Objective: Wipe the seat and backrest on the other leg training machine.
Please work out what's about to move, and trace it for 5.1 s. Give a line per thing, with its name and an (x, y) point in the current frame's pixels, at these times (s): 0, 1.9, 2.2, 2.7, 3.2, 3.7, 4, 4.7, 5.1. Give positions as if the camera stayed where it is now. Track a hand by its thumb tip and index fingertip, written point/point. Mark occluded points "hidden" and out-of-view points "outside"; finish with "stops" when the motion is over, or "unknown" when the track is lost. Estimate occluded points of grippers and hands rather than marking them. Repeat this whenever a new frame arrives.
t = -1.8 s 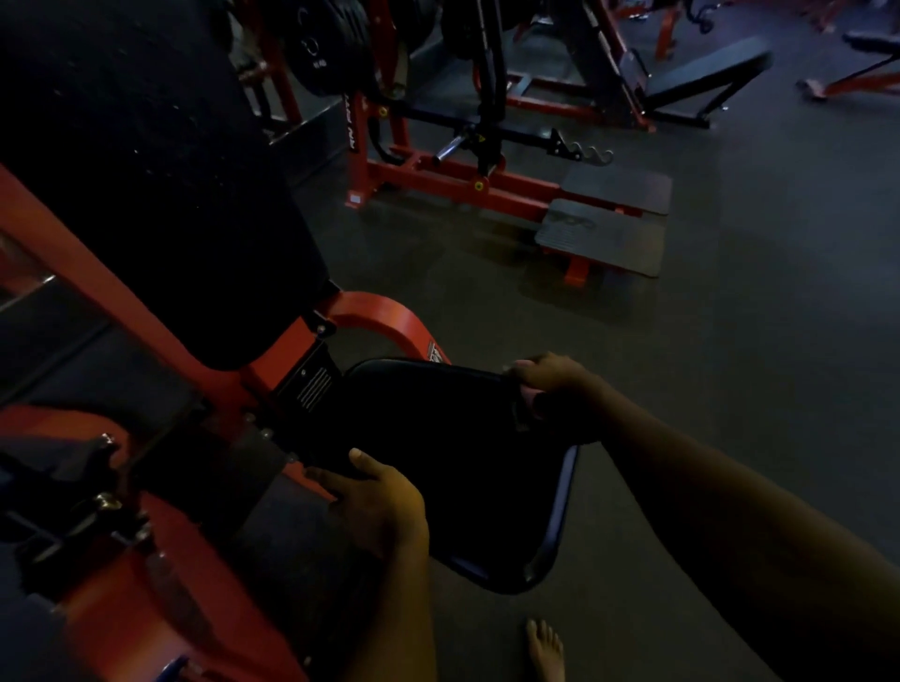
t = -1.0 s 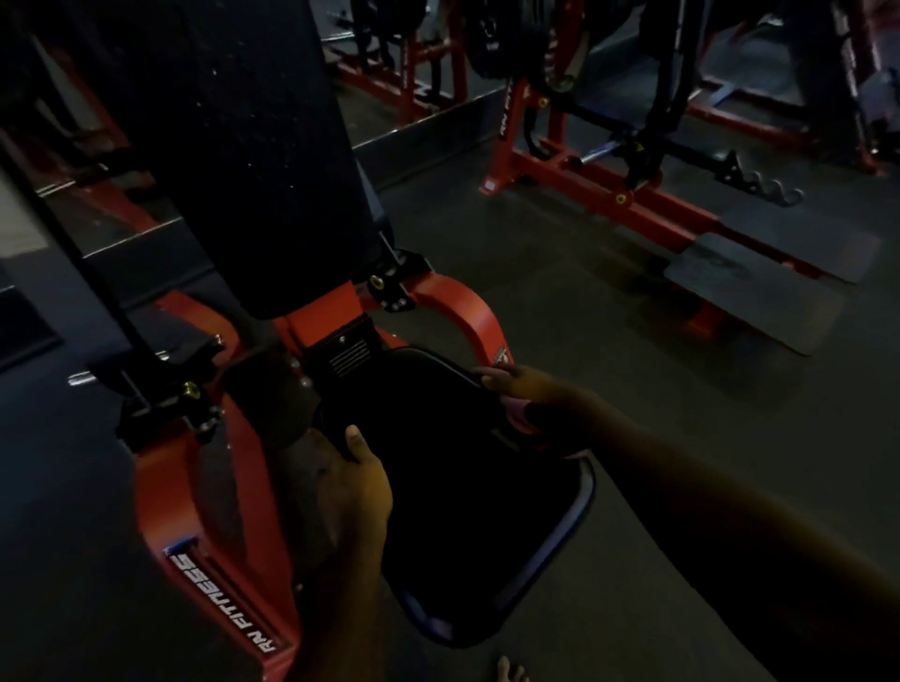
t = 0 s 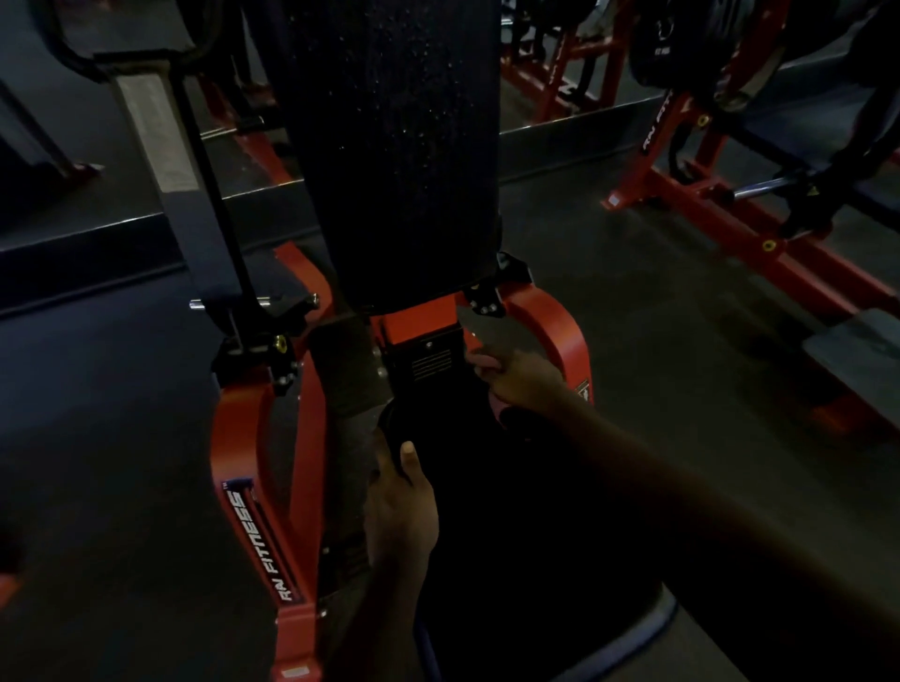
pink towel with dark trim: (495, 388) hidden hidden hidden (365, 525) (277, 248) outside (265, 52) (317, 89)

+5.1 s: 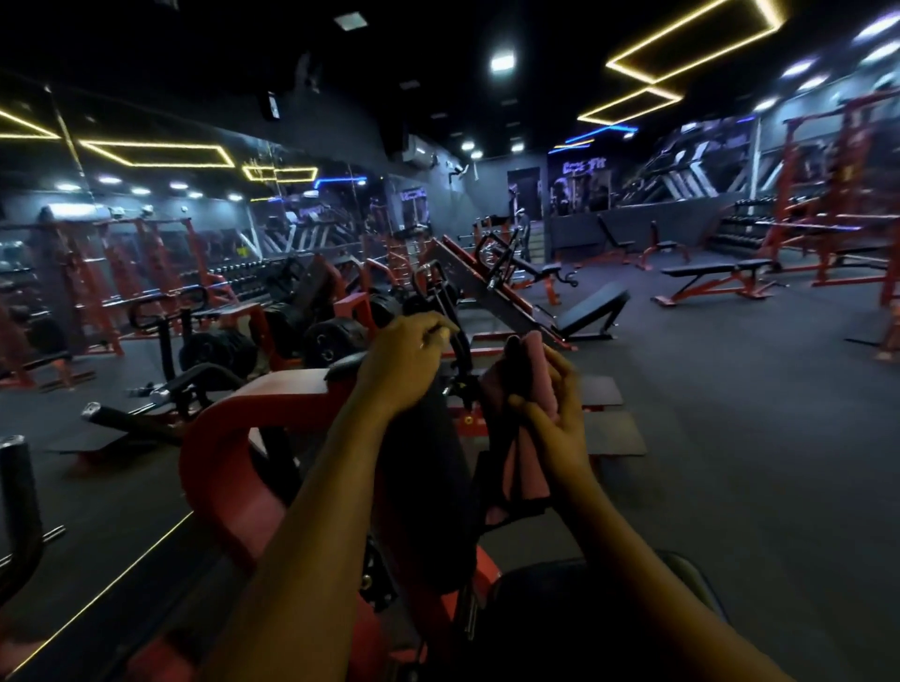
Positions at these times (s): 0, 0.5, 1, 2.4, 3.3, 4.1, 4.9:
pink towel with dark trim: (520, 426) (581, 451) (514, 439) (413, 383) (421, 378) (456, 427) (430, 417)
left hand: (447, 324)/(459, 325) (587, 400)/(567, 372) (506, 377)/(479, 382) (367, 343)/(383, 350) (372, 342)/(381, 350) (361, 345)/(379, 345) (363, 345)/(381, 344)
right hand: (513, 400)/(537, 352) (548, 439)/(585, 371) (521, 392)/(524, 377) (400, 380)/(423, 337) (415, 349)/(422, 319) (445, 389)/(448, 365) (419, 408)/(444, 368)

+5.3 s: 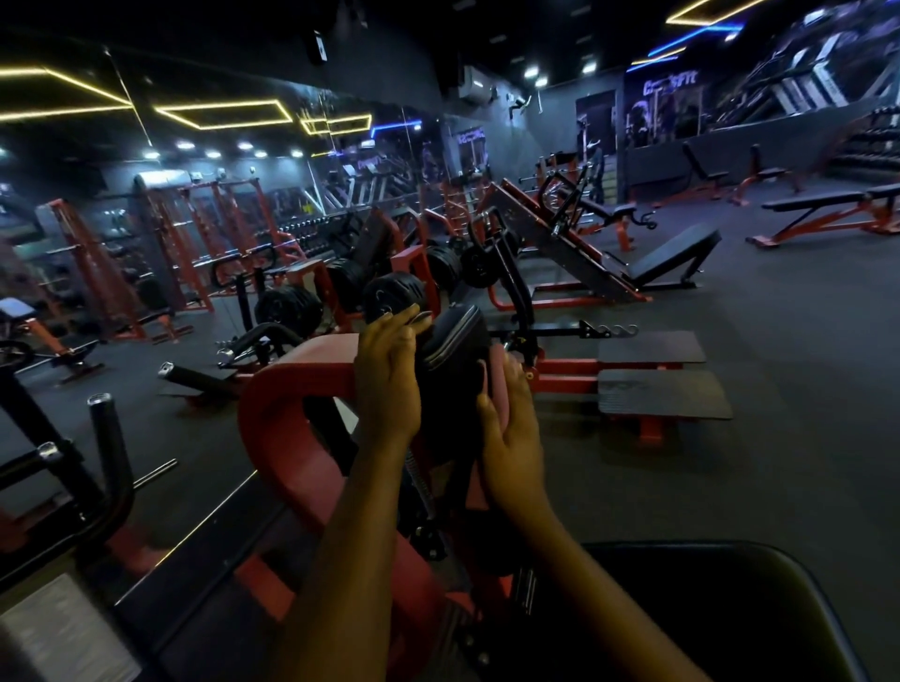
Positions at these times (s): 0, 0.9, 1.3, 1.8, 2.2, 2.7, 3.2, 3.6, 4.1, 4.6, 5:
pink towel with dark trim: (495, 401) (474, 372) (498, 427) (527, 489) (539, 490) (488, 330) (498, 342) (493, 439) (435, 339) (436, 366) (484, 374)
left hand: (405, 330)/(430, 319) (403, 339)/(431, 323) (402, 338)/(431, 322) (402, 338)/(430, 321) (402, 339)/(431, 321) (403, 341)/(431, 323) (406, 343)/(431, 324) (403, 342)/(434, 326) (371, 325)/(391, 310) (376, 313)/(395, 320) (378, 310)/(393, 322)
right hand: (484, 393)/(509, 349) (471, 363)/(493, 316) (495, 416)/(515, 371) (522, 482)/(537, 447) (529, 472)/(540, 445) (491, 328)/(485, 291) (497, 322)/(488, 300) (491, 445)/(508, 391) (433, 363)/(441, 301) (399, 318)/(422, 327) (429, 311)/(417, 307)

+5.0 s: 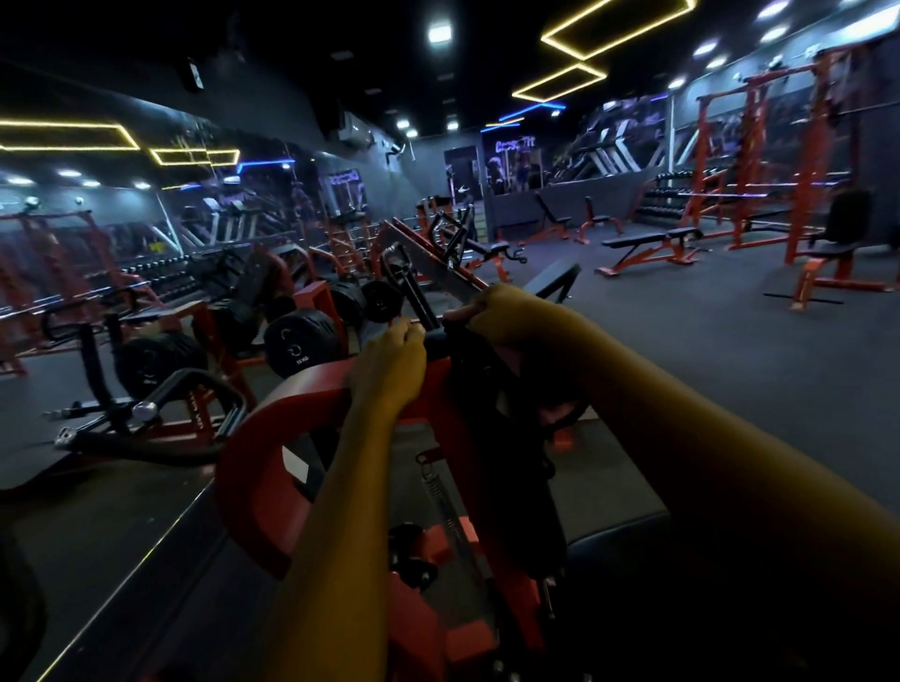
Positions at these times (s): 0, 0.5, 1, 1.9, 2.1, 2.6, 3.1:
pink towel with dark trim: (527, 377) (532, 364) (525, 378) (547, 439) (558, 475) (550, 463) (555, 517)
left hand: (409, 326)/(417, 339) (441, 316)/(411, 322) (446, 322)/(435, 339) (458, 318)/(446, 330) (449, 320)/(440, 328) (442, 325)/(442, 339) (448, 320)/(448, 337)
right hand: (468, 323)/(447, 321) (488, 325)/(484, 342) (502, 322)/(480, 317) (525, 398)/(509, 384) (533, 437)/(521, 425) (531, 425)/(517, 414) (549, 474)/(535, 470)

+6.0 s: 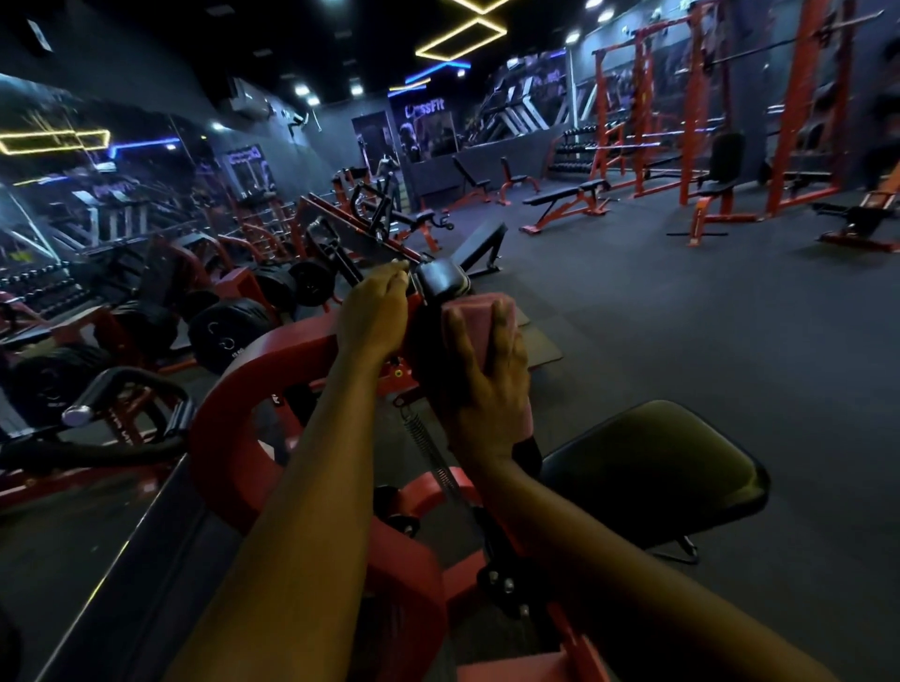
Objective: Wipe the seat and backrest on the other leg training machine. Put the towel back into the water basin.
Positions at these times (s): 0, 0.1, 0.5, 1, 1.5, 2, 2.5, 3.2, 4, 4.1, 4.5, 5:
pink towel with dark trim: hidden (494, 384) (524, 451) (542, 456) (545, 456) (504, 317) (558, 447) outside hidden hidden hidden hidden

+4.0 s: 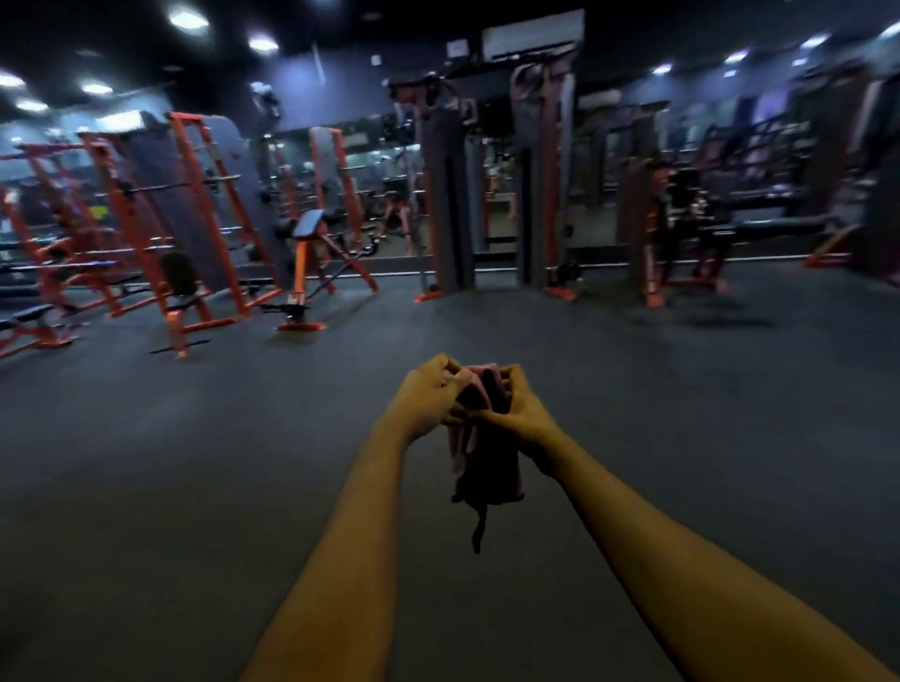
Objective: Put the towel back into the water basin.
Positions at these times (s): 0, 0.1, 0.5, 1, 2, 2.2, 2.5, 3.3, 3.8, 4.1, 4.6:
pink towel with dark trim: (484, 433) (522, 406) (667, 362) outside outside outside outside outside outside outside outside
left hand: (465, 373)/(459, 380) (497, 352)/(500, 354) (654, 325)/(651, 318) outside outside outside outside outside outside outside outside
right hand: (465, 412)/(487, 384) (512, 373)/(529, 361) (696, 336)/(693, 324) outside outside outside outside outside outside outside outside

